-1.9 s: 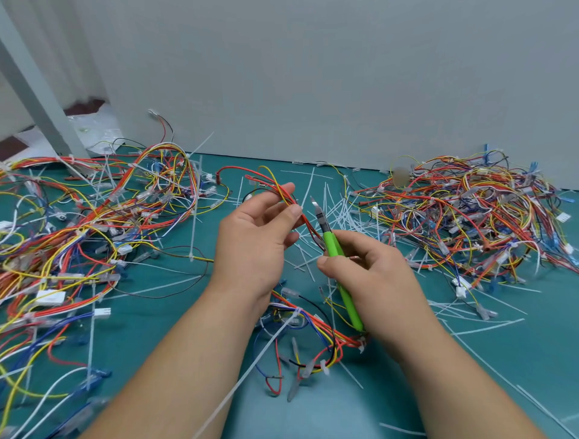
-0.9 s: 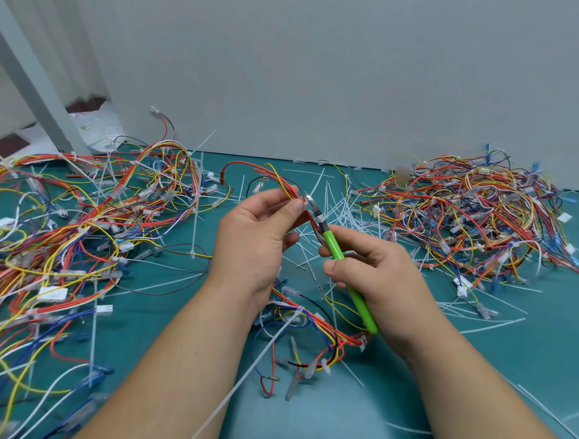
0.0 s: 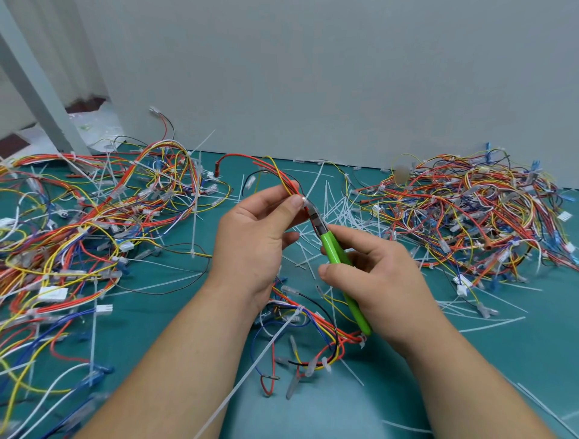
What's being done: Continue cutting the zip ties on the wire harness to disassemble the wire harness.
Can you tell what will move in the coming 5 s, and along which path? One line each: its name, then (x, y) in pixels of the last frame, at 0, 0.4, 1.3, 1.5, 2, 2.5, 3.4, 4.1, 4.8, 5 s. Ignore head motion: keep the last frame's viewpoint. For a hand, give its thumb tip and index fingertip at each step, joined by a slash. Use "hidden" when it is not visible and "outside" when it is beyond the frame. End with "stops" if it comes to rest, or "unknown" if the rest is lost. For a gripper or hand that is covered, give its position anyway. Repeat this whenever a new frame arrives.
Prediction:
green-handled wire cutters: (334, 250) (333, 249) (370, 230) (361, 241) (346, 254) (367, 239) (354, 260) (400, 224) (368, 244) (361, 248)
multicolored wire harness: (310, 305) (310, 305) (316, 309) (317, 330) (313, 321) (313, 321) (317, 313) (349, 266) (307, 232) (305, 227)
left hand: (299, 199)/(304, 186) (297, 197)/(305, 187) (296, 203)/(308, 206) (328, 236)/(342, 234) (315, 185)/(325, 211) (312, 215)/(296, 177) (279, 189)/(284, 193) (362, 226)/(347, 214) (310, 194)/(317, 190) (301, 187)/(304, 187)
right hand: (320, 272)/(311, 236) (317, 267)/(313, 230) (352, 244)/(348, 218) (335, 262)/(337, 223) (326, 270)/(319, 229) (341, 259)/(335, 208) (336, 283)/(324, 247) (387, 239)/(362, 195) (355, 272)/(331, 220) (349, 273)/(323, 228)

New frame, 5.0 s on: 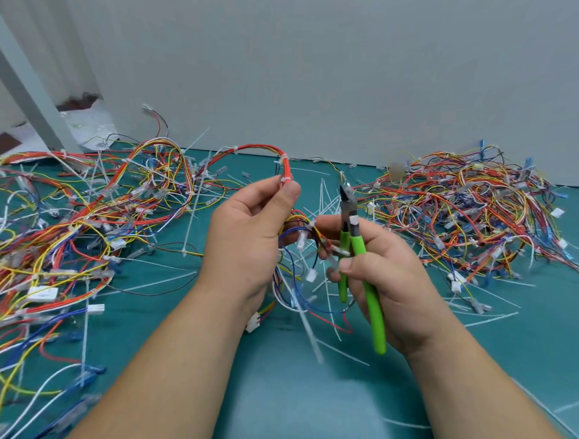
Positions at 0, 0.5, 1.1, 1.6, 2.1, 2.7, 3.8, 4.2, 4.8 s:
green-handled wire cutters: (355, 244) (396, 225) (374, 257) (400, 237) (408, 235) (398, 211) (324, 236) (327, 235) (338, 230)
multicolored wire harness: (299, 224) (317, 227) (284, 208) (317, 213) (322, 225) (309, 204) (295, 191) (296, 192) (301, 192)
left hand: (295, 184)/(298, 184) (319, 215)/(313, 182) (274, 193)/(262, 190) (299, 216)/(306, 187) (320, 242)/(318, 226) (295, 218)/(293, 201) (294, 214)/(284, 183) (301, 216)/(293, 183) (303, 214)/(289, 183)
right hand: (343, 270)/(317, 225) (381, 231)/(361, 197) (370, 281)/(308, 226) (393, 250)/(339, 203) (405, 209)/(347, 196) (363, 231)/(378, 181) (315, 272)/(321, 211) (317, 266)/(322, 211) (326, 248)/(325, 221)

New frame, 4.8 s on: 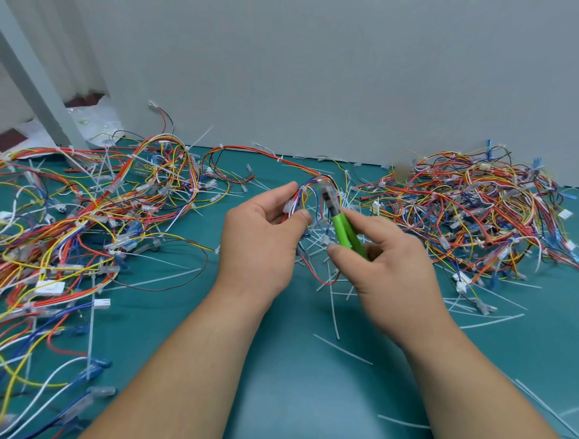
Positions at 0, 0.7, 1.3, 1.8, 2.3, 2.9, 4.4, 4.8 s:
green-handled wire cutters: (343, 228) (373, 215) (386, 214) (422, 206) (412, 207) (412, 207) (386, 220) (368, 227)
multicolored wire harness: (306, 190) (301, 170) (314, 177) (333, 178) (325, 177) (320, 186) (314, 178) (329, 185)
left hand: (307, 212)/(294, 181) (291, 191)/(278, 162) (295, 198)/(298, 167) (340, 238)/(305, 154) (317, 203)/(312, 167) (313, 203)/(306, 176) (295, 194)/(296, 165) (314, 208)/(330, 172)
right hand: (331, 246)/(330, 219) (375, 224)/(336, 210) (396, 217)/(340, 190) (423, 213)/(384, 181) (412, 209)/(375, 182) (412, 208)/(367, 174) (376, 232)/(346, 189) (353, 247)/(330, 199)

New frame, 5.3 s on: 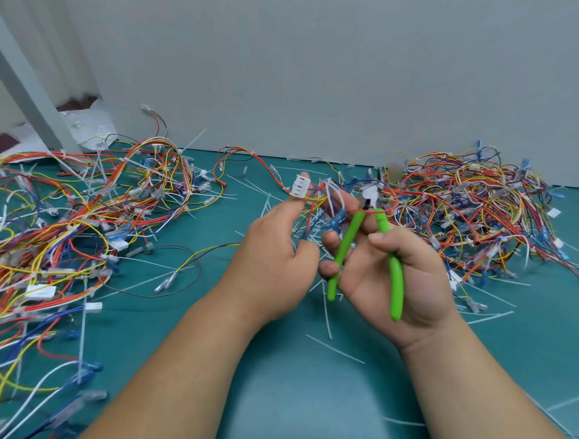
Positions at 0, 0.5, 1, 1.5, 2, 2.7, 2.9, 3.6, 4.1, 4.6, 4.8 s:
green-handled wire cutters: (370, 228) (407, 221) (392, 225) (349, 247) (365, 230) (350, 231) (338, 236) (319, 236) stops
multicolored wire harness: (326, 199) (350, 198) (344, 201) (300, 228) (302, 231) (307, 237) (305, 238) (299, 245) stops
left hand: (305, 243)/(334, 197) (290, 217)/(294, 216) (264, 193)/(278, 188) (251, 186)/(235, 180) (252, 186)/(251, 173) (279, 195)/(276, 187) (279, 194)/(282, 186) (282, 200)/(283, 198) (283, 204)/(285, 200) stops
right hand: (364, 241)/(324, 198) (409, 222)/(373, 189) (385, 224)/(366, 193) (347, 256)/(303, 220) (385, 220)/(315, 219) (334, 257)/(342, 214) (321, 259)/(331, 212) (301, 266)/(314, 223) (303, 257)/(314, 218) (307, 254)/(309, 228) (308, 252)/(306, 233)

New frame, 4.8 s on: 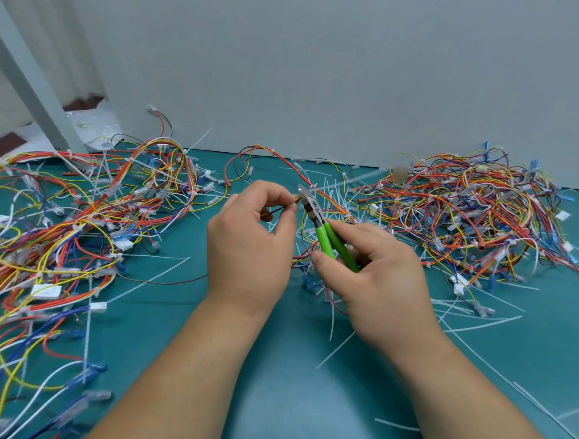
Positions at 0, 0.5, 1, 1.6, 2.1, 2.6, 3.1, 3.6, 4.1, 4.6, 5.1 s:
green-handled wire cutters: (327, 235) (370, 228) (424, 213) (404, 216) (418, 211) (424, 217) (394, 223) (383, 229) (371, 235) (398, 224) (423, 219)
multicolored wire harness: (306, 248) (315, 246) (338, 236) (334, 234) (337, 231) (324, 167) (296, 136) (326, 200) (327, 197) (340, 198) (365, 190)
left hand: (290, 206)/(292, 203) (309, 212)/(307, 209) (301, 212)/(302, 199) (312, 210)/(306, 206) (319, 248)/(312, 258) (290, 172)/(299, 182) (266, 145)/(274, 141) (304, 222)/(323, 200) (324, 202)/(317, 210) (325, 218)/(335, 220) (219, 133)/(241, 148)
right hand: (313, 254)/(312, 235) (361, 232)/(328, 204) (429, 210)/(386, 180) (413, 221)/(359, 183) (427, 217)/(375, 181) (430, 217)/(384, 182) (398, 230)/(353, 194) (387, 243)/(337, 199) (364, 254)/(330, 206) (405, 235)/(351, 192) (424, 222)/(384, 183)

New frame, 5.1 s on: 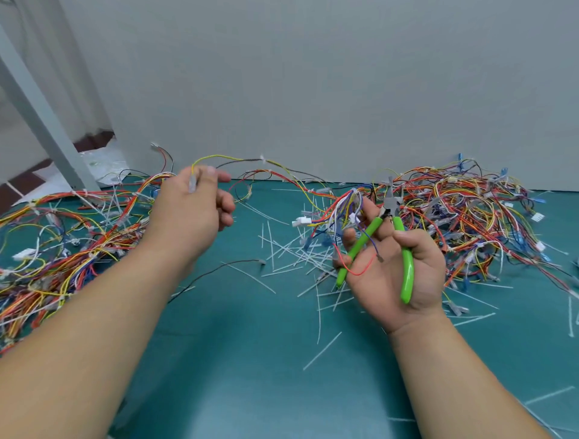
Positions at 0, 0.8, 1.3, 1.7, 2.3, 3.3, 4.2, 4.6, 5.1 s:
green-handled wire cutters: (387, 230) (364, 236) (373, 234) (367, 238) (334, 256) (354, 241) (327, 269) (356, 245) (361, 243)
multicolored wire harness: (335, 208) (319, 214) (301, 195) (321, 252) (278, 275) (291, 297) (285, 289) (309, 278) (312, 266)
left hand: (209, 168)/(228, 179) (320, 242)/(320, 232) (291, 212)/(294, 200) (309, 262)/(297, 265) (311, 231)/(312, 227) (313, 251)/(325, 233) (290, 164)/(300, 156) (260, 165)/(262, 176) (323, 280)/(306, 176)
right hand: (385, 233)/(354, 201) (369, 246)/(324, 207) (374, 240)/(337, 202) (366, 246)/(328, 213) (340, 279)/(296, 239) (340, 259)/(329, 209) (327, 301)/(288, 254) (335, 270)/(321, 221) (346, 271)/(325, 213)

